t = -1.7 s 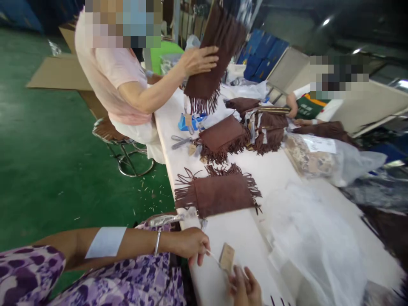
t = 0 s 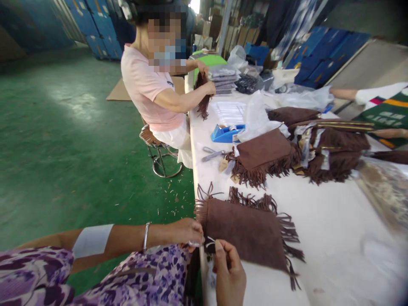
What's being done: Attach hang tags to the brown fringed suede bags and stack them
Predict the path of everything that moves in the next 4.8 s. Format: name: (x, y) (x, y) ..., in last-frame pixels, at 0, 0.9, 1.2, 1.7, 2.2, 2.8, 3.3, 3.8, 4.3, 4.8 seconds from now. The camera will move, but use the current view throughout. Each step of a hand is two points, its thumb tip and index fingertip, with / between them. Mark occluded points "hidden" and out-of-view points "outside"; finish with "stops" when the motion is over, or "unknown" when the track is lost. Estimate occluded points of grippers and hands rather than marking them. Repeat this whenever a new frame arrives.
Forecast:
left hand: (204, 243)/(201, 244) (208, 238)/(207, 244) (207, 242)/(203, 242) (206, 245)/(202, 243) (204, 240)/(202, 242) (200, 248)/(202, 235) (189, 240)/(197, 237) (195, 241)/(193, 241) (194, 229)/(197, 225) (195, 230)/(194, 233)
right hand: (220, 244)/(216, 244) (212, 240)/(211, 241) (211, 243)/(210, 243) (210, 245)/(208, 244) (209, 242)/(206, 243) (209, 244)/(207, 244) (204, 242)/(204, 243) (203, 244)/(203, 245) (210, 229)/(208, 229) (204, 233)/(203, 233)

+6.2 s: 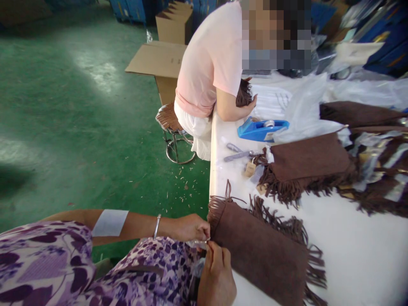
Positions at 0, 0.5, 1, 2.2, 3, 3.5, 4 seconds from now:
kraft hang tag with string: hidden hidden hidden (210, 238) (201, 245) (198, 244) (196, 247)
left hand: (208, 243)/(207, 243) (205, 237)/(206, 239) (213, 221)/(212, 224) (218, 220)/(222, 222) (220, 243)/(216, 239) (215, 235)/(213, 233) (213, 237)/(212, 240)
right hand: (210, 249)/(209, 243) (210, 248)/(215, 240) (212, 242)/(212, 235) (219, 237)/(216, 238) (222, 241)/(221, 239) (225, 243)/(223, 241) (192, 249)/(194, 244)

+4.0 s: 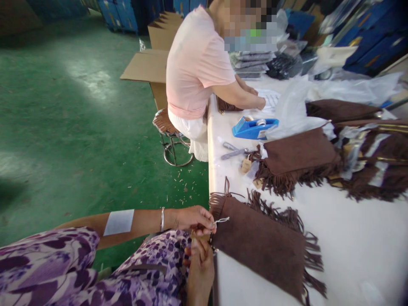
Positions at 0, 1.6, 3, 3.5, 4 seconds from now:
brown fringed suede bag: (260, 242) (260, 242) (257, 239) (256, 246) (296, 189)
left hand: (215, 230)/(214, 234) (196, 252)/(214, 242) (238, 210)/(240, 208) (260, 243)/(257, 227) (317, 184)/(315, 179)
right hand: (195, 244)/(197, 241) (211, 243)/(211, 244) unknown

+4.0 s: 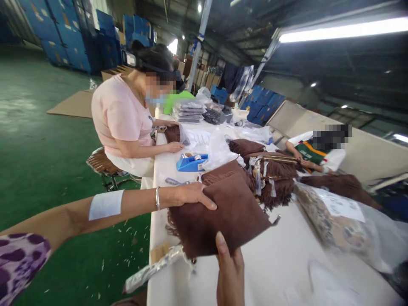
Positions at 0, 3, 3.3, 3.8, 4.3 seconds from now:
brown fringed suede bag: (218, 215) (219, 179) stops

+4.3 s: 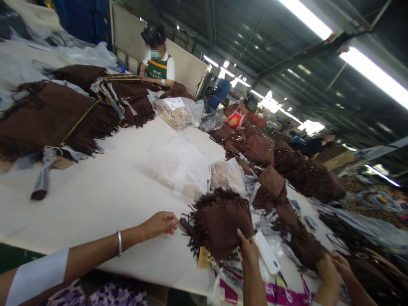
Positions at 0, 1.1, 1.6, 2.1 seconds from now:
brown fringed suede bag: (222, 223) hidden (146, 182) (102, 199)

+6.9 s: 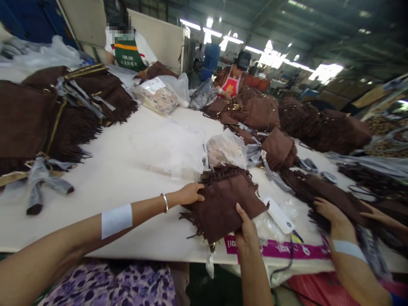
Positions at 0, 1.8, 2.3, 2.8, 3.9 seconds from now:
brown fringed suede bag: (226, 204) (57, 114) stops
brown fringed suede bag: hidden (179, 161) (202, 178) (220, 192) (46, 202)
right hand: (237, 204)/(241, 201) (144, 170)/(145, 171) unknown

